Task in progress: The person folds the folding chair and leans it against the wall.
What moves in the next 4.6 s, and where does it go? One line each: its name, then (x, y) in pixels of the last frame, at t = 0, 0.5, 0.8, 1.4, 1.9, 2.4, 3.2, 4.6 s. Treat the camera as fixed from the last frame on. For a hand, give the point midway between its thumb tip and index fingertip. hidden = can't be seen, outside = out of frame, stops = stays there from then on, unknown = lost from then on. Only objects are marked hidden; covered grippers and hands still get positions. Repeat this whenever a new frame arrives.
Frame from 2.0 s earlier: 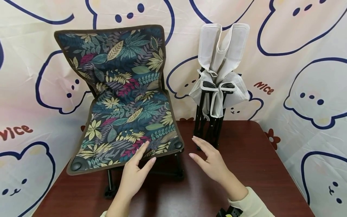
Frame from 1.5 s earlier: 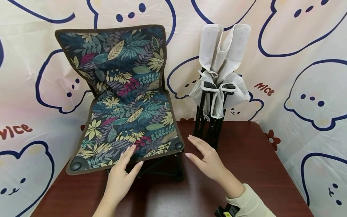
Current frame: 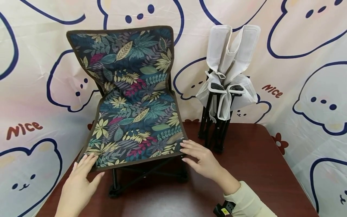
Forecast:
leaf-patterned folding chair: (133, 110) (133, 110) (133, 110) (134, 110) (134, 110) (134, 109) (135, 109) (126, 106)
left hand: (98, 164) (88, 164) (85, 165) (83, 166) (87, 164) (87, 161) (89, 158) (85, 146)
right hand: (178, 155) (180, 154) (181, 152) (181, 151) (182, 150) (179, 148) unknown

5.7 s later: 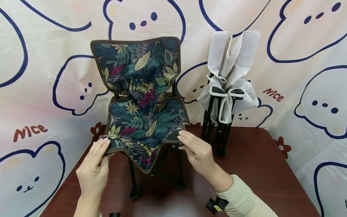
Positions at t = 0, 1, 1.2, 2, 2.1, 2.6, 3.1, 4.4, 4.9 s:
left hand: (107, 146) (116, 141) (116, 140) (116, 137) (116, 137) (119, 135) (122, 134) (134, 129) (139, 126)

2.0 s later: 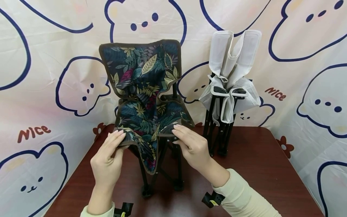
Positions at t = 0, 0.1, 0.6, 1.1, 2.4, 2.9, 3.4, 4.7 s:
left hand: (122, 138) (122, 138) (125, 136) (128, 135) (139, 130) (145, 127) (144, 126) (133, 129)

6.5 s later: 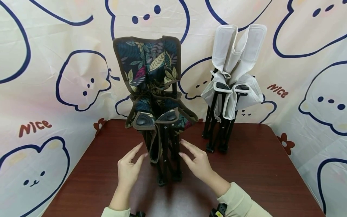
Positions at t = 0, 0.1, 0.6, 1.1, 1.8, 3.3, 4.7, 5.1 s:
leaf-patterned folding chair: (156, 109) (156, 109) (156, 109) (156, 109) (157, 109) (156, 109) (158, 97) (160, 95)
left hand: (141, 148) (142, 149) (145, 156) (149, 161) (151, 162) (155, 162) (155, 147) (159, 143)
right hand: (177, 149) (177, 149) (178, 151) (176, 154) (175, 156) (174, 156) (174, 144) (175, 140)

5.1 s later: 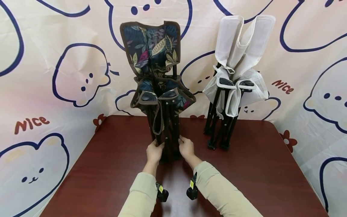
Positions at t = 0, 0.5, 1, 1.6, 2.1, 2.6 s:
left hand: (159, 140) (158, 136) (158, 133) (158, 129) (159, 129) (153, 137)

